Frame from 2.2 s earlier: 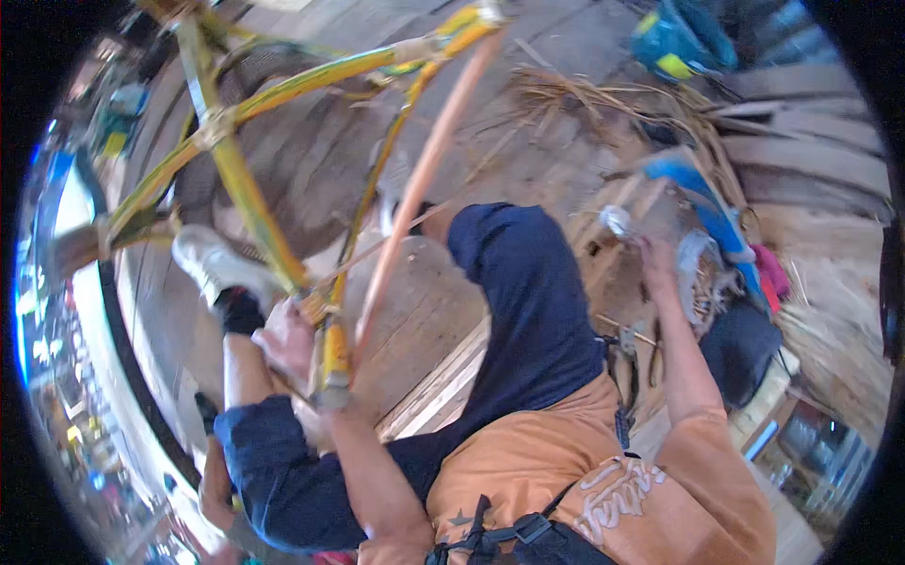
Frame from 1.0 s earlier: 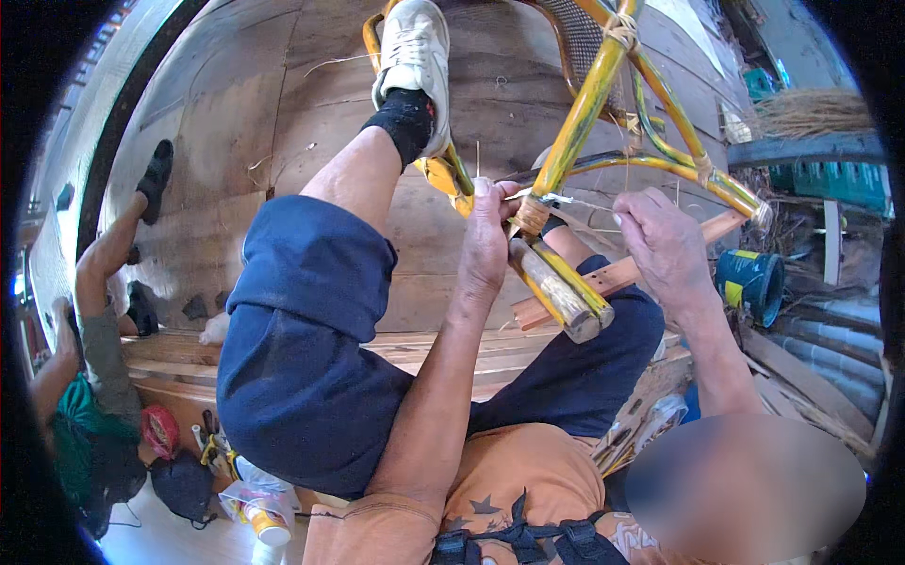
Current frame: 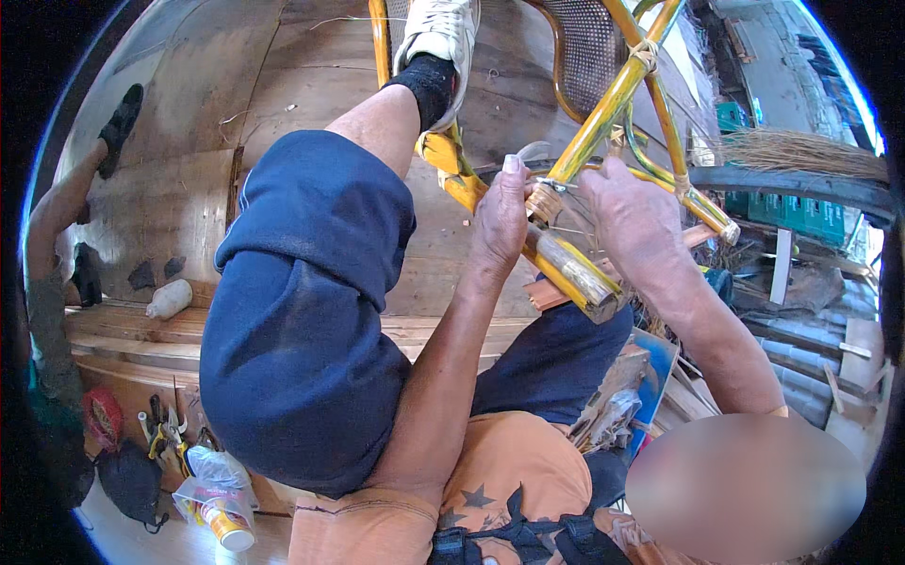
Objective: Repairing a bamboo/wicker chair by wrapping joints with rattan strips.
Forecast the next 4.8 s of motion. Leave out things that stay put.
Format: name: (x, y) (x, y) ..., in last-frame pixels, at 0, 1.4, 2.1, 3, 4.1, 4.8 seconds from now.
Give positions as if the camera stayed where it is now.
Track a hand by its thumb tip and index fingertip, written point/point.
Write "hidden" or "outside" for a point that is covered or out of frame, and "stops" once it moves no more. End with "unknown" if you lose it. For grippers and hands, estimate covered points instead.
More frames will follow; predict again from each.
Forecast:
yellow bamboo chair: (643, 58) (625, 42) (635, 47) (629, 40) (635, 43) (628, 37)
long thin rattan strip: (580, 215) (555, 218) (548, 211) (537, 208) (541, 206) (532, 202)
thin glue applicator stick: (563, 185) hidden hidden (525, 199) (522, 223) (514, 205)
left hand: (507, 159)/(527, 173) (437, 136)/(487, 161) (453, 143)/(501, 165) (464, 150)/(488, 169) (465, 144)/(502, 170) (445, 142)/(491, 168)
right hand: (601, 202)/(598, 194) (621, 365)/(618, 365) (633, 373)/(631, 368) (533, 222)/(534, 213) (527, 241)/(520, 237) (522, 227)/(506, 222)

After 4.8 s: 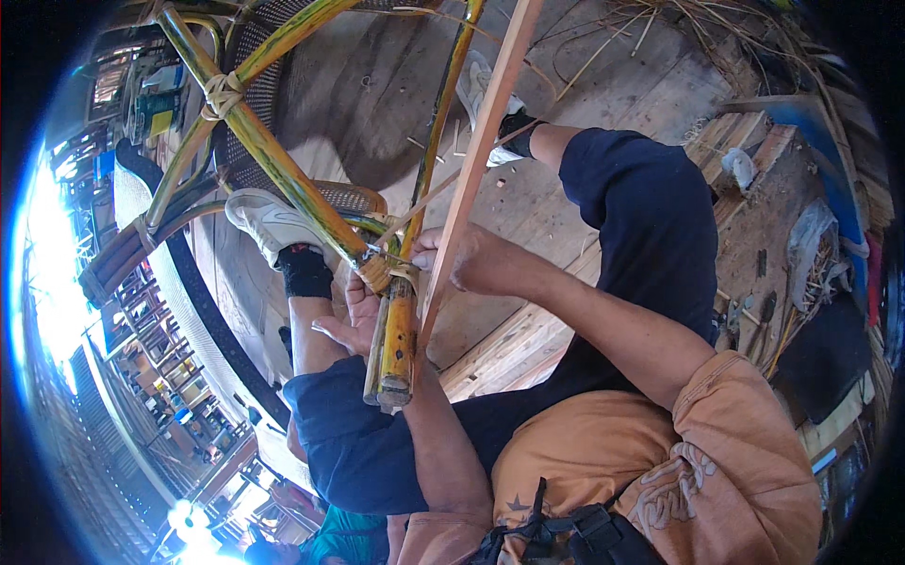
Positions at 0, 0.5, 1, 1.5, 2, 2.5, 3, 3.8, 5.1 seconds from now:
yellow bamboo chair: (222, 96) (223, 95) (222, 94) (221, 96) (219, 100) (225, 96) (246, 110) (267, 134) (253, 160)
long thin rattan strip: (438, 189) (437, 192) (439, 192) (440, 192) (424, 205) (440, 211) (396, 239) (355, 282) (367, 145)
left hand: (312, 325)/(360, 262) (313, 327)/(361, 261) (315, 324)/(363, 260) (314, 324)/(361, 261) (311, 317)/(358, 261) (319, 307)/(369, 255) (367, 274)/(377, 251) (390, 260)/(381, 235) (376, 268)/(358, 249)
right hand: (419, 262)/(419, 260) (436, 252)/(434, 250) (421, 240)/(416, 234) (435, 244)/(437, 238) (444, 271)/(437, 266) (764, 230)/(771, 199) (410, 241)/(433, 222) (361, 292)/(388, 271) (360, 243)/(365, 234)

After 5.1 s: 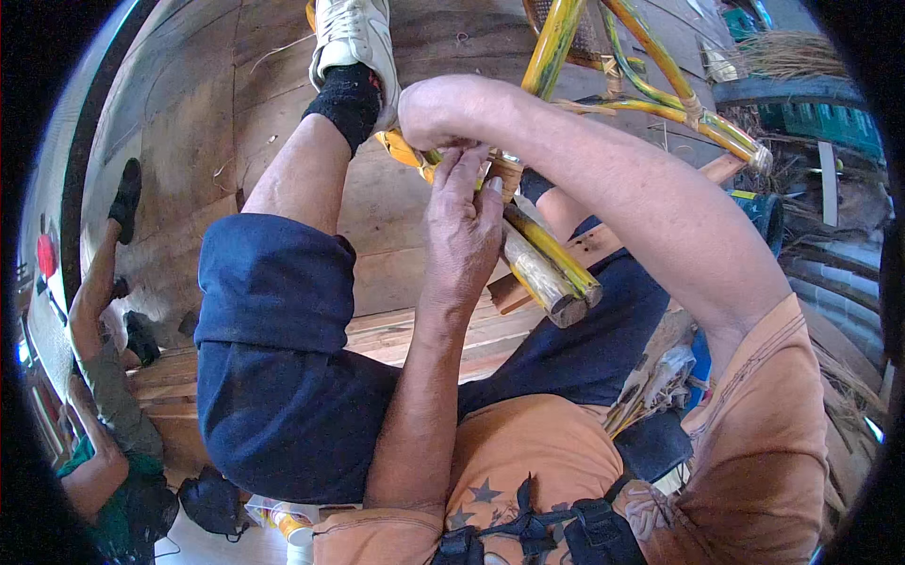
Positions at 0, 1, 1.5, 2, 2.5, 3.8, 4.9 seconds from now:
yellow bamboo chair: (566, 17) (564, 20) (573, 6) (564, 17) (558, 19) outside outside
long thin rattan strip: (568, 106) (545, 82) (544, 127) (531, 166) (634, 110) (472, 47) (543, 150)
left hand: (492, 179)/(485, 150) (500, 183)/(504, 177) (474, 140)/(499, 155) (490, 147)/(492, 148) (488, 141)/(490, 144) (490, 125)/(496, 141) (490, 178)/(500, 185)
right hand: (441, 142)/(438, 139) (443, 149)/(440, 141) (564, 169)/(559, 163) (544, 179)/(556, 186) (561, 196)/(570, 200) (585, 141)/(571, 141) (518, 159)/(510, 151)

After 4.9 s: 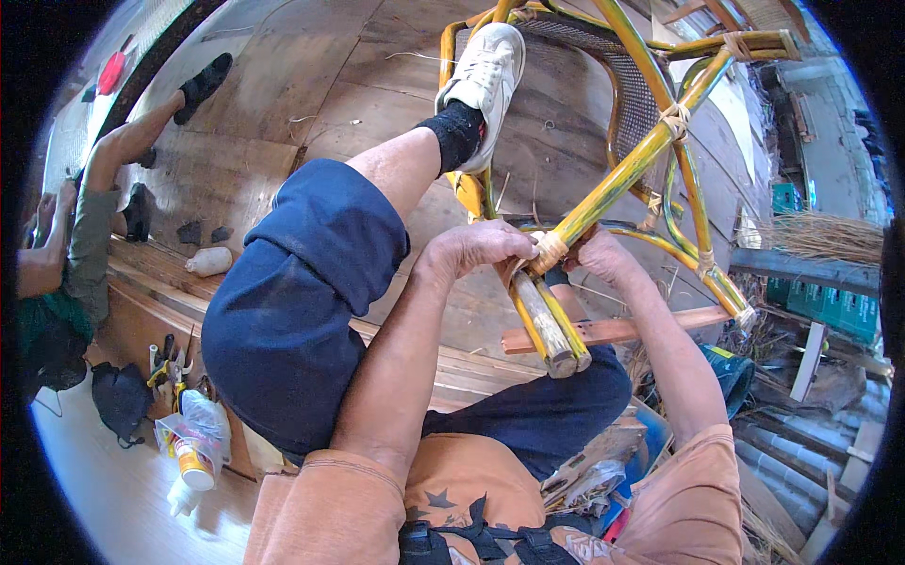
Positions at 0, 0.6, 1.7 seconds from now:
long thin rattan strip: (577, 249) (572, 255) (741, 317)
left hand: (533, 251)/(534, 261) (535, 242)/(531, 238) (545, 233)/(547, 222)
right hand: (555, 247)/(551, 238) (556, 249)/(550, 241) (766, 333)/(753, 314)

